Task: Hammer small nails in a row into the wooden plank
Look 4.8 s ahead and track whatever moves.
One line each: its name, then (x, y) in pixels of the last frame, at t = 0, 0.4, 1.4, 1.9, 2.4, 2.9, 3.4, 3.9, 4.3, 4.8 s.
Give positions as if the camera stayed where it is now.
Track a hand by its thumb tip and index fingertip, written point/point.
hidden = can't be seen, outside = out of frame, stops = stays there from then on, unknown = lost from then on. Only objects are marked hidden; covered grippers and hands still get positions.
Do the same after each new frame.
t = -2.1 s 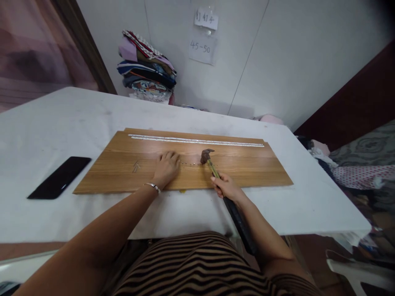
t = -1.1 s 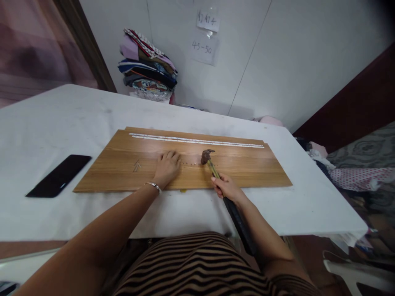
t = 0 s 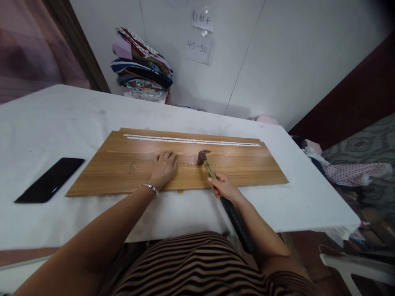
claw hammer with black grip: (223, 199) (223, 199) (223, 197) (223, 198) (223, 198) (223, 196) (202, 179) (182, 189) (162, 198) (165, 194)
left hand: (176, 160)/(177, 158) (176, 160)/(178, 158) (176, 160)/(178, 158) (176, 161)/(177, 158) (176, 160)/(177, 158) (174, 158)/(176, 156) (202, 143)/(204, 153) unknown
right hand: (206, 179)/(213, 181) (206, 179)/(213, 182) (207, 177)/(213, 179) (206, 178)/(212, 181) (206, 178)/(213, 182) (207, 177)/(213, 180) (194, 155)/(196, 158) (225, 155)/(224, 152) (231, 156)/(232, 154) (231, 156)/(232, 154)

